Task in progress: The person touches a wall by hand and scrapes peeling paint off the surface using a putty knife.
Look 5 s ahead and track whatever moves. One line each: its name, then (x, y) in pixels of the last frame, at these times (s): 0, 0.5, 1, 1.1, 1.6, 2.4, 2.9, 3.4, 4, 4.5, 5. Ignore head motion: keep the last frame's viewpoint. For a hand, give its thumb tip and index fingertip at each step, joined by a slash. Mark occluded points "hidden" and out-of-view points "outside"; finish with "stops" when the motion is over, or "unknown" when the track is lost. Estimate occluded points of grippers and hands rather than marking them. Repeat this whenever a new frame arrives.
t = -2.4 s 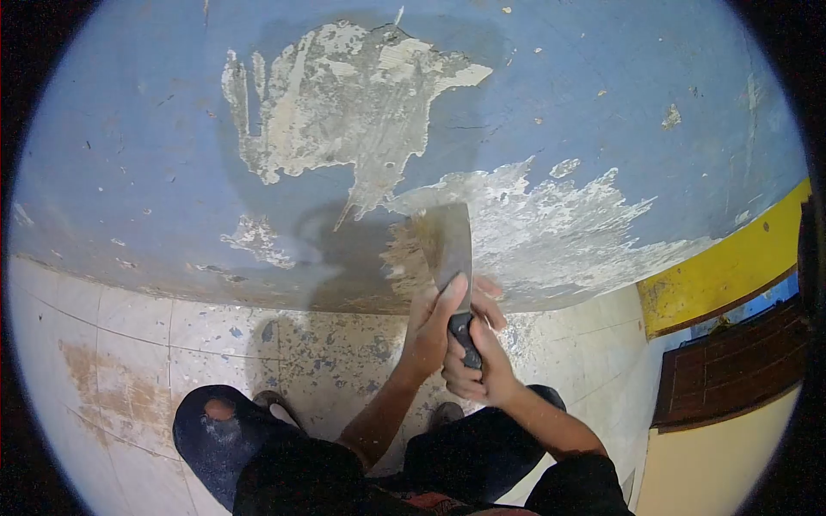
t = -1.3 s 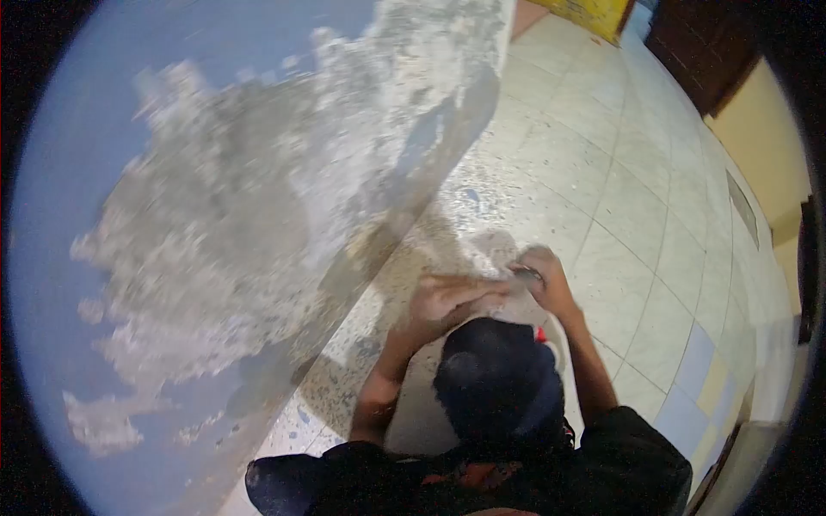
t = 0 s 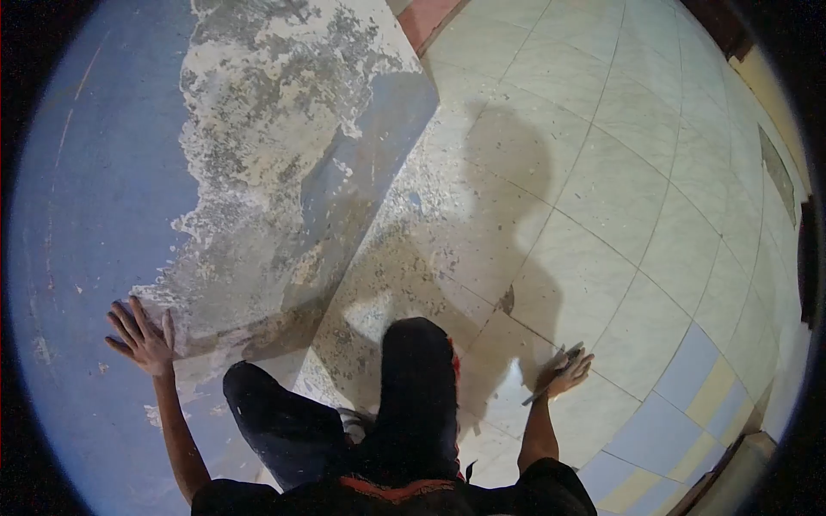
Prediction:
putty knife with black handle: (552, 374) (549, 380) (569, 341) (553, 306) (307, 330) (279, 325) (270, 330) (276, 324) (268, 326) (274, 324) (281, 321)
left hand: (156, 308)/(126, 297) (157, 313)/(129, 300) (158, 316)/(130, 300) (158, 316)/(132, 300) (292, 375)/(297, 350) (357, 379)/(356, 359) (352, 381)/(353, 361) (354, 377)/(352, 356) (355, 382)/(352, 360) stops
right hand: (568, 356)/(586, 349) (565, 358)/(581, 351) (561, 329)/(574, 327) (534, 299)/(529, 298) (302, 348)/(309, 330) (280, 340)/(286, 327) (272, 334)/(276, 325) (275, 327)/(278, 319) (269, 329)/(271, 325) (270, 327)/(279, 318) (277, 329)/(286, 318)

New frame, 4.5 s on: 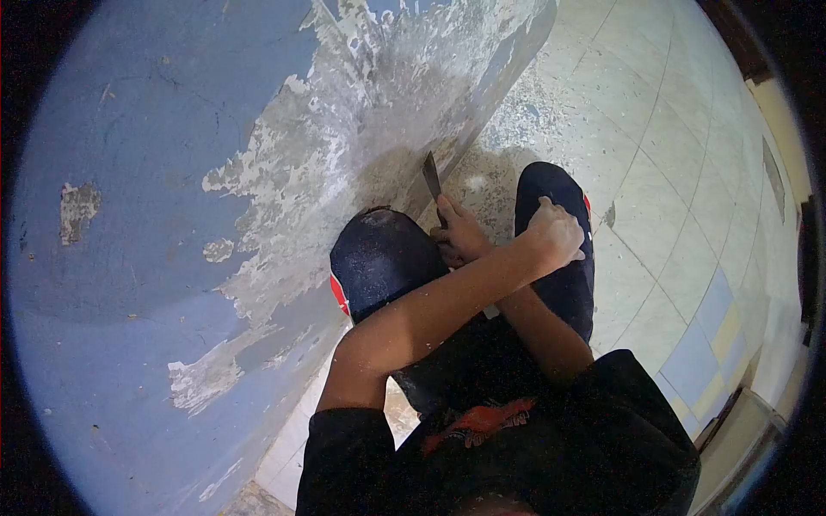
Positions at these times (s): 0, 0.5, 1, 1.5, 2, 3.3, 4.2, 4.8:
putty knife with black handle: (438, 195) (438, 195) (453, 168) (445, 184) (448, 192) (479, 220) (408, 247) (433, 209)
left hand: (578, 257)/(563, 236) (579, 257)/(563, 237) (586, 249)/(572, 225) (588, 249)/(572, 228) (592, 247)/(573, 227) (434, 320)/(448, 289) (400, 233)/(409, 242) (427, 192)/(436, 195)
right hand: (442, 195)/(437, 191) (441, 202)/(437, 195) (455, 183)/(451, 180) (451, 188)/(444, 192) (450, 193)/(446, 197) (477, 232)/(478, 218) (417, 269)/(417, 264) (431, 226)/(429, 228)

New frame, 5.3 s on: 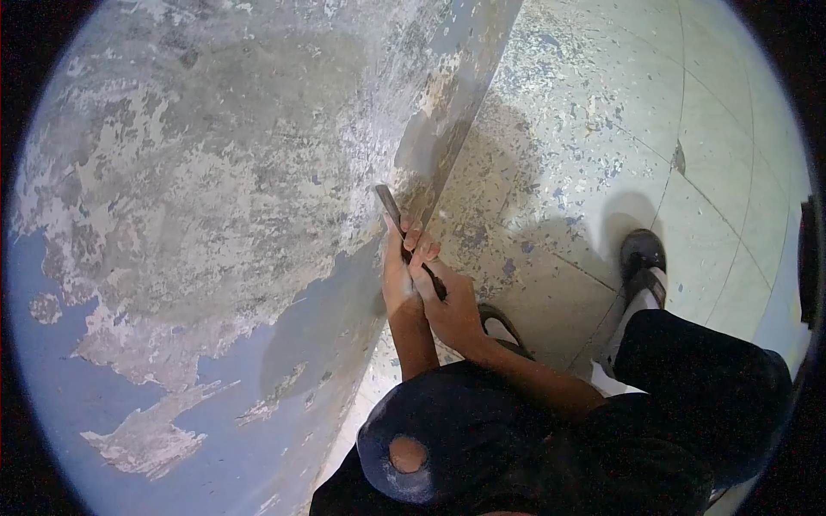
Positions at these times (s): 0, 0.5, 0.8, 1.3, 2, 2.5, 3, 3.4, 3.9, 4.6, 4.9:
putty knife with black handle: (407, 240) (417, 196) (447, 142) (406, 226) (395, 246) (400, 207) (393, 259) (392, 179) (390, 247) (429, 182) (403, 232)
left hand: (387, 222)/(404, 224) (403, 167)/(421, 176) (430, 118)/(449, 132) (388, 197)/(407, 205) (377, 224)/(394, 232) (385, 177)/(401, 187) (368, 236)/(397, 245) (366, 152)/(399, 166) (365, 231)/(394, 235) (401, 158)/(433, 169) (373, 220)/(405, 225)
right hand: (420, 270)/(419, 259) (426, 222)/(426, 219) (451, 171)/(448, 171) (421, 252)/(422, 244) (421, 278)/(423, 270) (414, 240)/(419, 229) (410, 292)/(418, 290) (408, 226)/(415, 224) (413, 291)/(420, 283) (446, 223)/(452, 215) (427, 276)/(431, 272)

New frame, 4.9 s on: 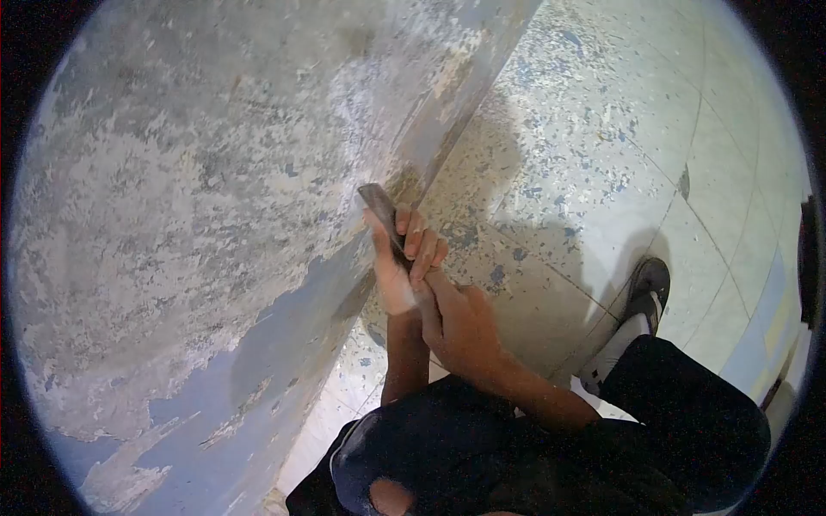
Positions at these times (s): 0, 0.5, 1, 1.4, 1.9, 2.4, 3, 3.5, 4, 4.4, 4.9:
putty knife with black handle: (395, 237) (421, 156) (406, 235) (422, 176) (467, 116) (405, 207) (410, 234) (431, 198) (392, 258) (438, 159) (426, 222)
left hand: (360, 220)/(399, 229) (395, 126)/(428, 151) (383, 227)/(427, 222) (410, 174)/(443, 185) (454, 115)/(479, 122) (377, 198)/(413, 191) (397, 226)/(426, 225) (413, 179)/(445, 194) (369, 247)/(407, 249) (428, 137)/(448, 151) (413, 208)/(448, 212)
right hand: (420, 292)/(423, 287) (428, 215)/(431, 213) (425, 279)/(422, 245) (438, 227)/(433, 192) (471, 165)/(468, 133) (411, 267)/(415, 241) (434, 280)/(426, 263) (438, 238)/(435, 205) (406, 301)/(400, 283) (439, 192)/(437, 172) (436, 257)/(432, 234)

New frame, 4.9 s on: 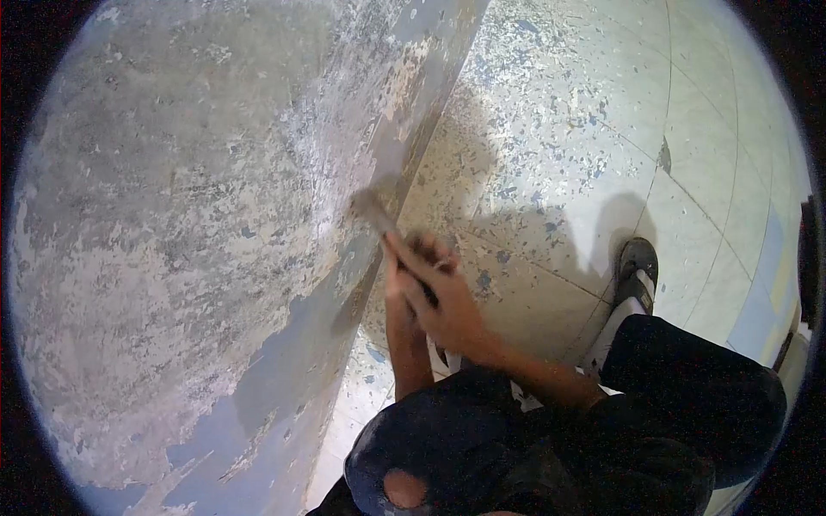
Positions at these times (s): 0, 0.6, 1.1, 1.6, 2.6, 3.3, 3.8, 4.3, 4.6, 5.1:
putty knife with black handle: (396, 245) (426, 139) (399, 175) (472, 231) (440, 170) (404, 170) (383, 232) (441, 118) (378, 230) (449, 99)
left hand: (382, 233)/(417, 232) (415, 143)/(439, 124) (388, 184)/(410, 184) (498, 137)/(493, 169) (429, 135)/(446, 162) (402, 129)/(415, 148) (386, 204)/(402, 211) (444, 103)/(452, 121) (347, 197)/(397, 209) (424, 56)/(452, 91)
right hand: (410, 279)/(405, 255) (434, 176)/(430, 169) (397, 214)/(393, 203) (476, 202)/(450, 187) (437, 208)/(436, 174) (403, 211)/(399, 181) (406, 281)/(401, 239) (446, 171)/(440, 156) (407, 299)/(400, 254) (454, 137)/(444, 107)

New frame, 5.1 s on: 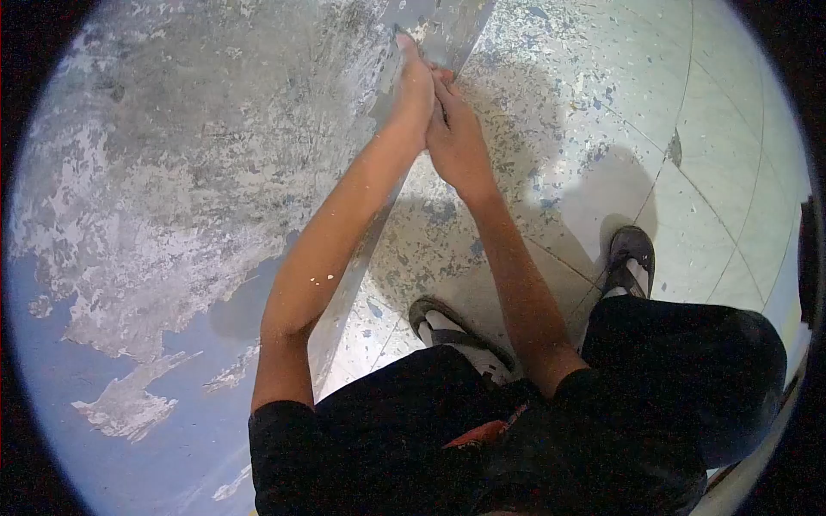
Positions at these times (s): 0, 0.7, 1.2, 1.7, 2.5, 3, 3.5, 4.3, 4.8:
putty knife with black handle: (427, 75) (407, 122) (379, 172) (399, 137) (400, 147) (391, 162) (401, 135) (370, 212) (414, 124)
left hand: (402, 40)/(438, 68) (389, 84)/(419, 113) (351, 143)/(397, 162) (374, 101)/(412, 128) (374, 113)/(413, 139) (367, 137)/(408, 156) (385, 99)/(413, 117) (347, 183)/(384, 200) (397, 98)/(425, 122)
right hand: (426, 105)/(424, 82) (401, 151)/(402, 131) (390, 212)/(386, 187) (393, 166)/(396, 147) (397, 173)/(400, 151) (410, 209)/(404, 176) (402, 165)/(400, 149) (377, 249)/(376, 215) (406, 153)/(408, 134)

